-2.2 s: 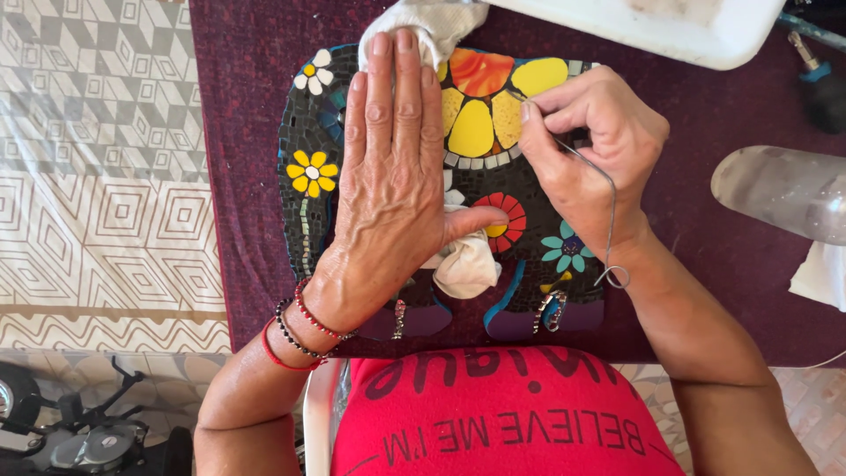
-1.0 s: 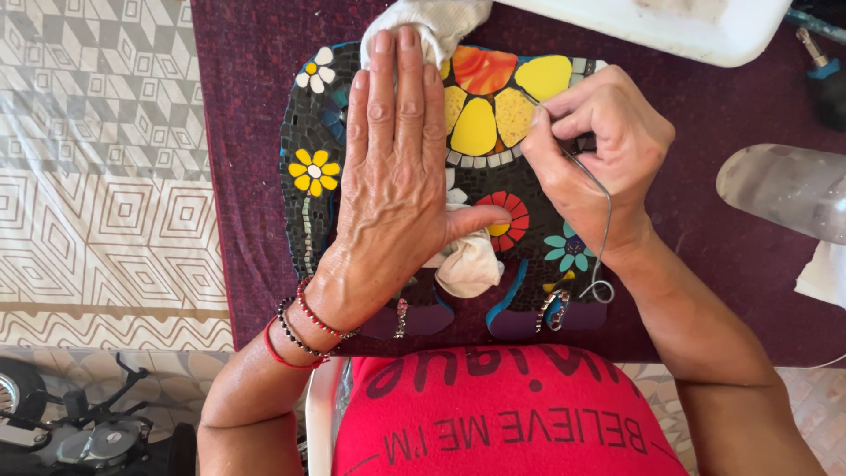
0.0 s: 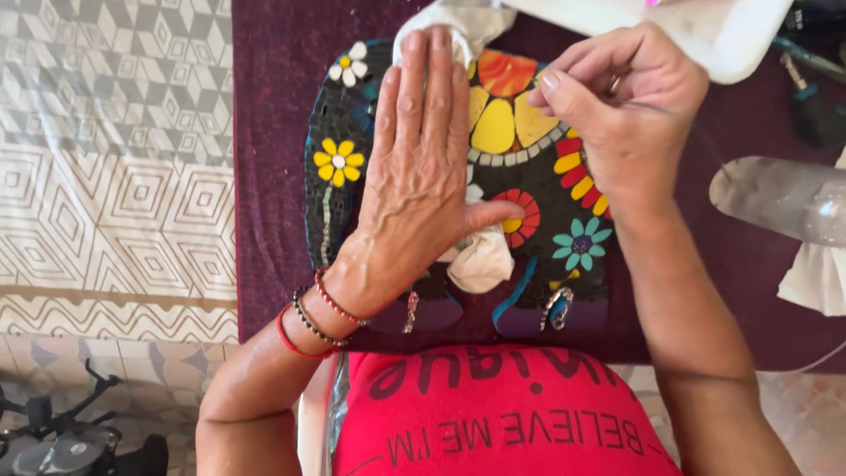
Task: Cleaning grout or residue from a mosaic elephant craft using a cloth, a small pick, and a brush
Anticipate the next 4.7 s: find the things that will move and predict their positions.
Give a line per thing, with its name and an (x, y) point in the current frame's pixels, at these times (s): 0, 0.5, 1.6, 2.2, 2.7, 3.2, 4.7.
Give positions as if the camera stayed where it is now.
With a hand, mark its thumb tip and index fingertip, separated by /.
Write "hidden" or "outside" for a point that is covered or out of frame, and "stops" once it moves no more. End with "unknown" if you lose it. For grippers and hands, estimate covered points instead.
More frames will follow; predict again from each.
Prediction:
bent metal wire pick: (668, 112) (632, 124) (600, 164) (605, 160) (603, 163) (603, 160) (598, 166)
right hand: (544, 67)/(574, 79) (557, 80)/(575, 105) (546, 95)/(561, 128) (545, 101)/(564, 130) (546, 100)/(565, 128) stops

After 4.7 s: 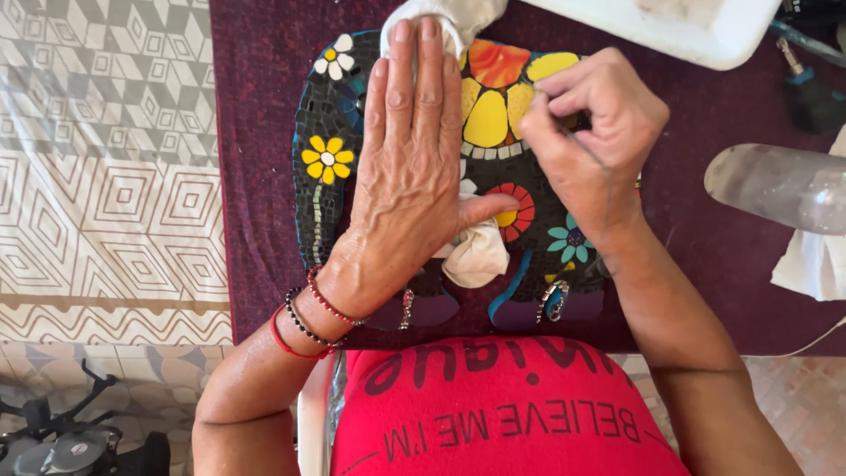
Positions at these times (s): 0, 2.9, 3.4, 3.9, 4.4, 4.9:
white cloth rag: (471, 241) (417, 156) (417, 156) (421, 87) stops
bent metal wire pick: (595, 159) hidden hidden (470, 113) stops
pink scrub brush with white bristles: hidden hidden (586, 84) (585, 57) (583, 30) (543, 74)

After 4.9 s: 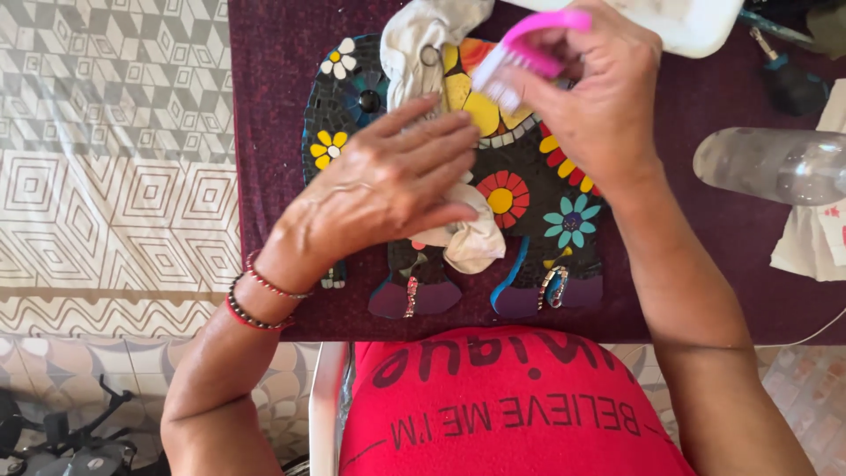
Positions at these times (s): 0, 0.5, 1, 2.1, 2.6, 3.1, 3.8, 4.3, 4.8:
white cloth rag: (415, 82) (424, 201) (420, 194) (390, 143) (390, 143) (436, 210) (422, 147) stops
bent metal wire pick: (436, 77) (436, 77) hidden (494, 113) (526, 143) (565, 43) (585, 69) (530, 21) (525, 17)
pink scrub brush with white bristles: (522, 56) (535, 38) (551, 42) (595, 95) stops
left hand: (483, 217)/(471, 157) (442, 174)/(401, 148) (428, 147)/(428, 133) (555, 237)/(574, 203) (529, 138)/(536, 97) (442, 98)/(433, 18) (481, 169)/(386, 59) stops
right hand: (504, 50)/(520, 32) (531, 30)/(550, 38) (536, 46)/(557, 28) (489, 74)/(488, 60) (548, 120)/(539, 145) (501, 29)/(499, 30) (483, 68)/(500, 75) (484, 31)/(510, 33) (480, 29)/(500, 34)

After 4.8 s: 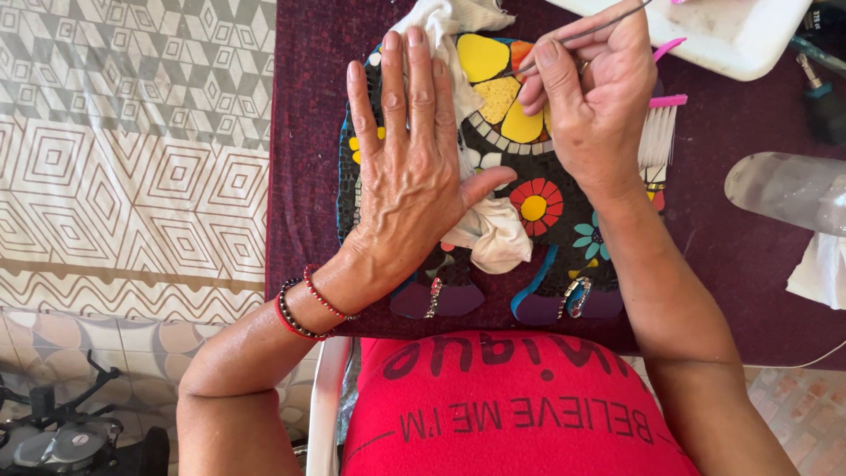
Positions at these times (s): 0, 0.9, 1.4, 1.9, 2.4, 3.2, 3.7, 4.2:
bent metal wire pick: (601, 26) (610, 36) (614, 32) (613, 32) (624, 35) stops
right hand: (543, 33)/(560, 40) (539, 37)/(564, 44) (546, 31)/(573, 36) (543, 34)/(570, 43) (558, 29)/(581, 36) (565, 35)/(590, 42) (559, 38)/(587, 46) (567, 38)/(589, 45)

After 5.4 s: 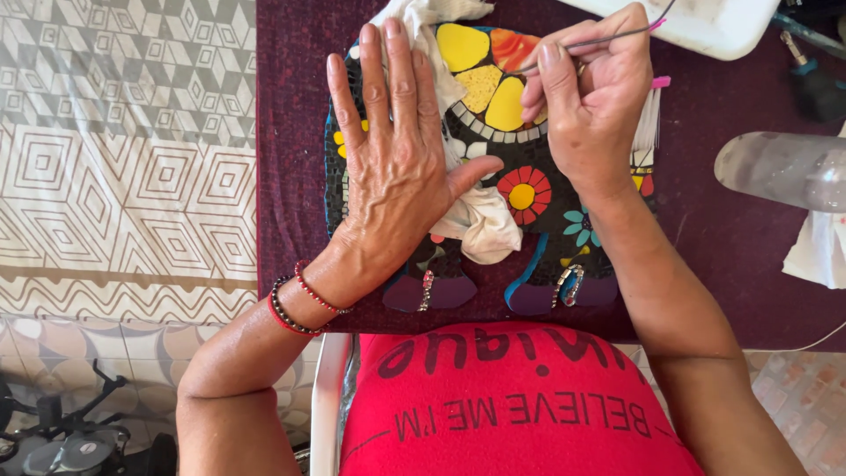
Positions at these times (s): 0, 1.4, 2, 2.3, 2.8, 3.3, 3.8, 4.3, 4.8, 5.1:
white cloth rag: (452, 145) (453, 146) (453, 146) (454, 146) (451, 147) (451, 146) (466, 196) (459, 192) (460, 208) (466, 106)
bent metal wire pick: (611, 37) (614, 39) (611, 43) (617, 41) (608, 37) (606, 40) (660, 31) (738, 61) (708, 68) (702, 68)
left hand: (503, 163)/(418, 49) (505, 162)/(417, 49) (505, 160)/(417, 47) (505, 162)/(417, 49) (505, 163)/(416, 48) (504, 164)/(415, 47) (512, 169)/(457, 55) (494, 174)/(454, 32) (520, 199)/(470, 44) (495, 249)/(484, 98)
right hand: (548, 38)/(576, 46) (550, 39)/(581, 47) (546, 42)/(576, 50) (552, 38)/(580, 46) (534, 30)/(559, 34) (536, 32)/(561, 40) (610, 16)/(633, 33) (685, 29)/(691, 47) (662, 37)/(675, 53) (660, 44)/(672, 59)

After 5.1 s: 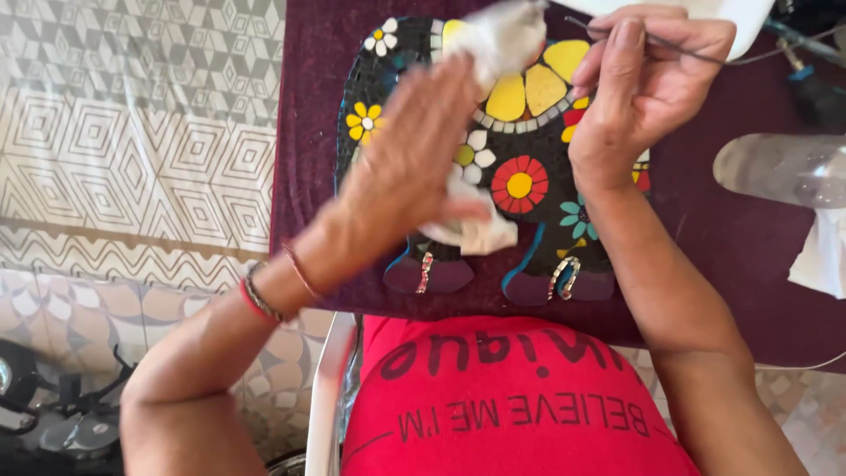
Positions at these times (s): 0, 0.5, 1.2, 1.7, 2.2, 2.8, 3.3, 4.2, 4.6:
white cloth rag: (469, 93) (456, 185) (443, 159) (542, 164) (520, 170) (429, 180) (458, 123) (392, 99) (362, 88)
bent metal wire pick: (674, 46) (676, 51) (660, 45) (688, 44) (733, 126) (791, 230) (692, 215) (629, 209) (580, 230)
left hand: (493, 232)/(485, 85) (518, 175)/(452, 38) (506, 207)/(447, 57) (539, 313)/(553, 192) (549, 249)/(528, 124) (400, 186)/(424, 161) (484, 162)/(492, 122) unknown
right hand: (635, 24)/(648, 39) (631, 25)/(645, 43) (619, 16)/(637, 37) (632, 16)/(651, 32) (651, 25)/(675, 42) (747, 199)/(776, 215) (677, 182)/(694, 201) (600, 175)/(624, 189) (521, 148)/(542, 170)

